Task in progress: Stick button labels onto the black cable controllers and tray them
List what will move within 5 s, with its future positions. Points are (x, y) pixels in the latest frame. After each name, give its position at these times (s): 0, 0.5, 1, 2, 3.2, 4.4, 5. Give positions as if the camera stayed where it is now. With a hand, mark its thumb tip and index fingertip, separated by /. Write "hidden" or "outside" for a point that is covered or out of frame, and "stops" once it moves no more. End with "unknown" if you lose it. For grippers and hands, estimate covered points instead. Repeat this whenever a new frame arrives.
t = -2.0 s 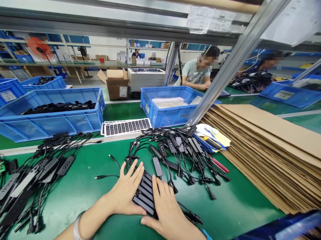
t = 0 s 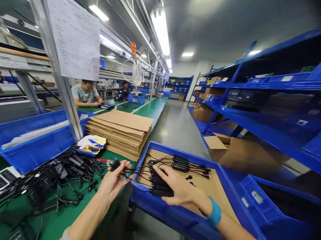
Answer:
bundle of black cable controllers: (161, 181) (181, 178) hidden hidden hidden hidden hidden
left hand: (125, 164)/(126, 162) (147, 197)/(149, 187) outside/(27, 238) outside outside outside outside
right hand: (164, 200)/(153, 167) (186, 188)/(180, 171) (105, 186)/(103, 182) (57, 205)/(52, 205) (46, 235)/(15, 236) (33, 229)/(24, 234) outside

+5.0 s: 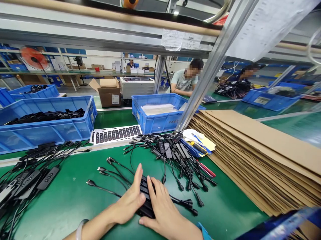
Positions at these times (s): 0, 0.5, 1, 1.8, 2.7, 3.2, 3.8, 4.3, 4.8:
bundle of black cable controllers: (145, 197) (145, 194) (198, 235) outside outside outside outside outside outside
left hand: (145, 202)/(141, 167) (134, 204)/(137, 184) (155, 176)/(168, 177) outside outside outside outside outside outside
right hand: (142, 220)/(146, 178) (144, 207)/(140, 175) (208, 211)/outside outside unknown

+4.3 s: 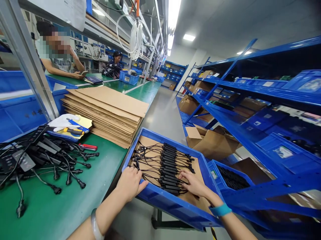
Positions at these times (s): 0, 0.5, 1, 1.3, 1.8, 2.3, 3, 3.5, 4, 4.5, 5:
brown cardboard sheet: (111, 100) (111, 100) (111, 100) (111, 100) (111, 100) (111, 100) (145, 139) (169, 167) (134, 148) stops
left hand: (147, 181)/(139, 178) (146, 180)/(140, 178) (145, 180)/(140, 177) (145, 180)/(140, 178) (146, 181)/(140, 178) (146, 184)/(139, 178) (145, 181)/(141, 168) (144, 183)/(141, 164) (67, 180)/(75, 170) outside outside
right hand: (185, 185)/(180, 181) (182, 174)/(175, 168) (181, 167)/(176, 164) (180, 163)/(175, 159) (180, 160)/(176, 157) (149, 125)/(149, 121) unknown

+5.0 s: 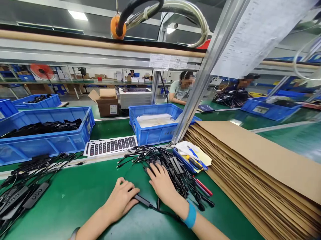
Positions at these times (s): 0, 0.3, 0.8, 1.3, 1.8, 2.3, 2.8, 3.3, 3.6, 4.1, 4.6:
bundle of black cable controllers: (142, 200) (144, 208) (154, 194) (149, 201) (152, 205) (148, 208) (147, 213) (148, 216) (147, 215) (147, 219) (148, 219)
left hand: (138, 199)/(140, 194) (141, 207)/(141, 202) (150, 202)/(149, 193) (143, 205)/(150, 197) (145, 212)/(151, 205) (137, 203)/(149, 197) (138, 221)/(151, 202) (141, 228)/(151, 202) (141, 228)/(152, 202) (143, 236)/(152, 202) (142, 236)/(154, 204)
right hand: (152, 179)/(147, 169) (152, 183)/(153, 179) (167, 185)/(159, 177) (174, 199)/(163, 189) (166, 204)/(158, 200) (169, 184)/(170, 181) (153, 206)/(143, 197) (164, 167)/(164, 168) (159, 197)/(153, 198) (167, 182)/(165, 178) (162, 201)/(151, 193)

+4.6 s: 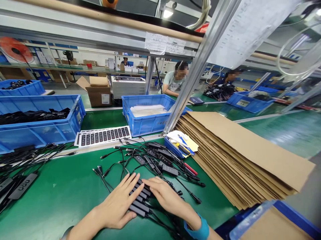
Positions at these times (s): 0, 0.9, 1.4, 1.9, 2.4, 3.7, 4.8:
bundle of black cable controllers: (141, 199) (139, 199) (139, 201) (152, 185) outside outside hidden
left hand: (135, 213)/(146, 186) (137, 218)/(137, 178) (127, 216)/(139, 184) (129, 204)/(128, 210) (188, 180)/(191, 187) (145, 167)/(152, 166) (143, 198)/(145, 186)
right hand: (154, 183)/(143, 178) (146, 197)/(142, 178) (135, 218)/(140, 178) (159, 165)/(140, 188) outside unknown

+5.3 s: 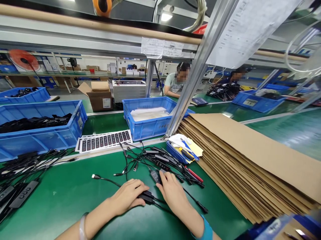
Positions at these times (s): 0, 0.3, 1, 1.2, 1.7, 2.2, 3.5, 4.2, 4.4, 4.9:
bundle of black cable controllers: (146, 197) (148, 192) (149, 194) (149, 192) (149, 193) (148, 190) (144, 192) (194, 214) outside outside
left hand: (148, 206)/(150, 192) (149, 207)/(152, 193) (150, 210)/(155, 183) (151, 212)/(152, 181) (151, 210)/(152, 183) (150, 212)/(150, 182) (139, 184)/(136, 163) (147, 157)/(158, 164) (207, 196)/(210, 194) outside
right hand: (158, 183)/(155, 178) (158, 186)/(154, 184) (160, 173)/(157, 171) (155, 166)/(149, 166) (157, 161)/(151, 153) (153, 181)/(150, 177) (142, 205)/(141, 172) (203, 217)/(176, 205) outside outside

